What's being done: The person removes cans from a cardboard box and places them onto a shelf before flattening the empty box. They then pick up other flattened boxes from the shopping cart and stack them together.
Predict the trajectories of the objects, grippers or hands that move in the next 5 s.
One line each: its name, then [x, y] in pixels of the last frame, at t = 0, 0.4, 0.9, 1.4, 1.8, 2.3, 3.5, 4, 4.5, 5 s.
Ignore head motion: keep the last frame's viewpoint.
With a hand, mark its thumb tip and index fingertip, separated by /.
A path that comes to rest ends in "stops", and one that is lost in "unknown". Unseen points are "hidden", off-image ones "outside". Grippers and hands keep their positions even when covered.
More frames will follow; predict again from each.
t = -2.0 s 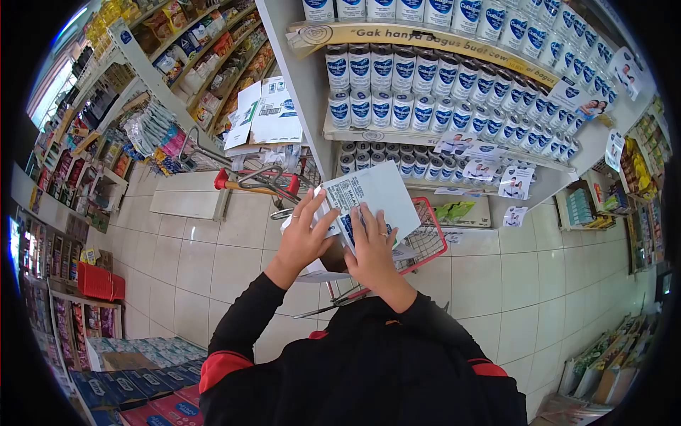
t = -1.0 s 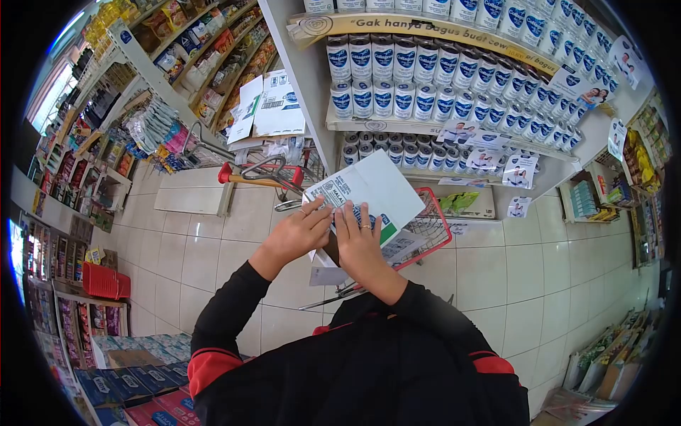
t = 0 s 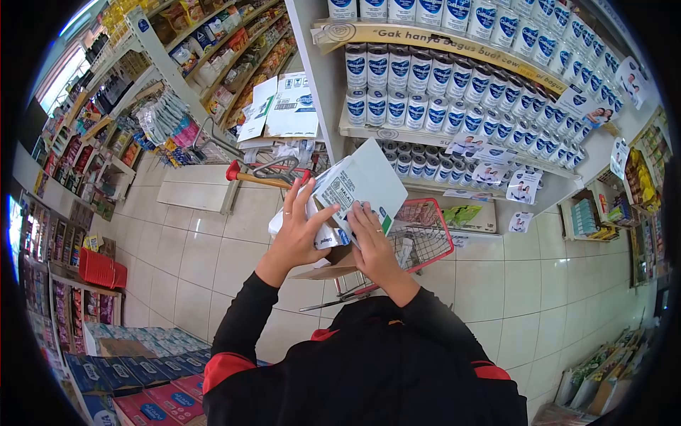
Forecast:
white Collagena cardboard box: [340, 211] [336, 218] [327, 225] [328, 266] [310, 250] [283, 240] [253, 296] [261, 293] [280, 273] [268, 240]
crumpled strip of packing tape: hidden hidden hidden [365, 225] [367, 299] [421, 241] [407, 251] [405, 258] [401, 247] hidden
left hand: [329, 240]/[337, 208] [330, 226]/[337, 200] [343, 234]/[349, 204] [351, 214]/[345, 210] [309, 193]/[306, 194] [241, 199]/[240, 205] [196, 313]/[196, 307] [203, 319]/[211, 319] [211, 305]/[223, 302] [279, 289]/[283, 293]
right hand: [360, 242]/[355, 213] [344, 231]/[359, 219] [359, 225]/[358, 223] [370, 221]/[371, 222] [366, 287]/[368, 286] [415, 243]/[418, 237] [410, 254]/[409, 254] [413, 247]/[416, 248] [410, 236]/[409, 228] [324, 250]/[329, 243]

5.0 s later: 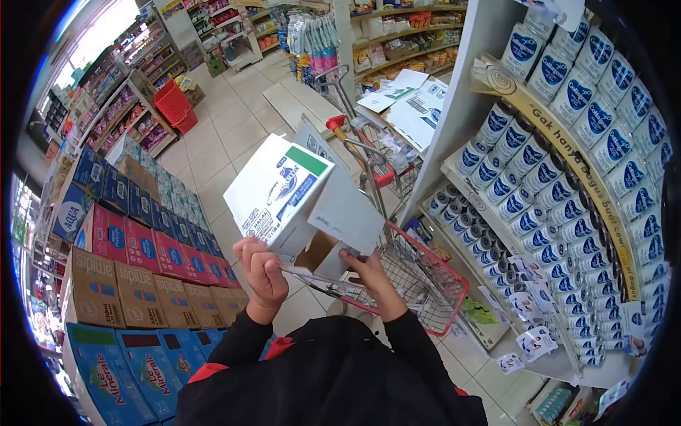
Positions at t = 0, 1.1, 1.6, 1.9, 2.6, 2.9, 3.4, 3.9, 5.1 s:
white Collagena cardboard box: [304, 208] [331, 220] [265, 212] [257, 203] [201, 155] [208, 148] [268, 108] [313, 141] [446, 297]
left hand: [272, 255]/[273, 259] [299, 253]/[296, 236] [261, 243]/[249, 230] [232, 253]/[220, 217] [184, 192]/[184, 184] [187, 171]/[187, 159] [227, 112]/[231, 104] [276, 86]/[283, 90] [359, 105]/[369, 103]
right hand: [342, 252]/[354, 248] [378, 266]/[388, 246] [328, 284]/[326, 249] [323, 263]/[320, 246] [262, 191]/[263, 165] [264, 165]/[275, 155] [311, 155]/[323, 149] [317, 231]/[325, 228] [409, 341]/[409, 349]

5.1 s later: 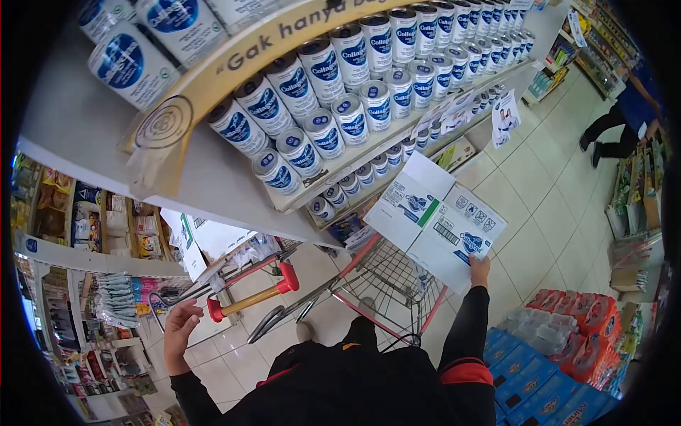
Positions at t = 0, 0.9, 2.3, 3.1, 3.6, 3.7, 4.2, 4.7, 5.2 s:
flattened white Collagena box with torn flap: [204, 236] [204, 236] [98, 281] [129, 333] [161, 327] [162, 326] [169, 323] [188, 348] [190, 325]
long strip of printed packing tape: hidden hidden hidden [175, 322] [340, 242] [387, 258] [412, 280] stops
left hand: [198, 318]/[195, 302] [134, 246]/[133, 236] [75, 321]/[55, 298] [114, 377]/[90, 348] [130, 368]/[112, 331] [130, 365]/[113, 329] [128, 359]/[113, 321] [155, 371]/[151, 343] [168, 365]/[162, 351]
right hand: [470, 255]/[477, 253] [449, 292]/[462, 283] [331, 289]/[331, 272] [151, 354]/[149, 346] [306, 235]/[307, 231] [373, 243]/[376, 230] [410, 278]/[423, 261] [195, 322]/[191, 290] [184, 332]/[187, 327]

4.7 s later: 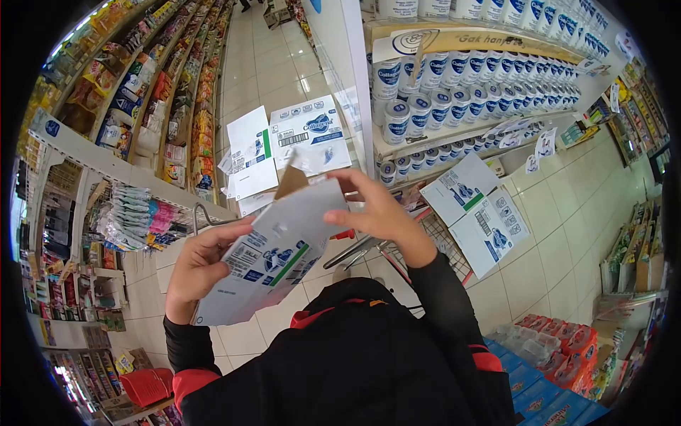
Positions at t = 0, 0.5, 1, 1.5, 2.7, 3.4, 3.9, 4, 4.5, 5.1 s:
flattened white Collagena box with torn flap: [273, 253] [279, 229] [288, 243] [276, 260] [339, 253] [339, 241] [348, 233] [356, 235] [505, 208] [523, 192]
small scrap of packing tape: hidden hidden [346, 202] [415, 252] [435, 296] [421, 282] [464, 259] [448, 269] hidden hidden
left hand: [224, 274]/[249, 229] [234, 273]/[241, 252] [244, 282]/[258, 262] [261, 292]/[275, 274] [350, 316]/[373, 303] [362, 331]/[368, 318] [359, 326]/[366, 315] [369, 327]/[376, 314] [400, 108]/[438, 93] [528, 146]/[531, 134]
right hand: [329, 212]/[331, 180] [314, 219]/[307, 219] [338, 201]/[340, 219] [403, 293]/[396, 242] [435, 298]/[431, 296] [424, 271]/[422, 274] [473, 257]/[471, 258] [459, 264]/[461, 264] [441, 270]/[445, 262] [507, 280]/[509, 269]

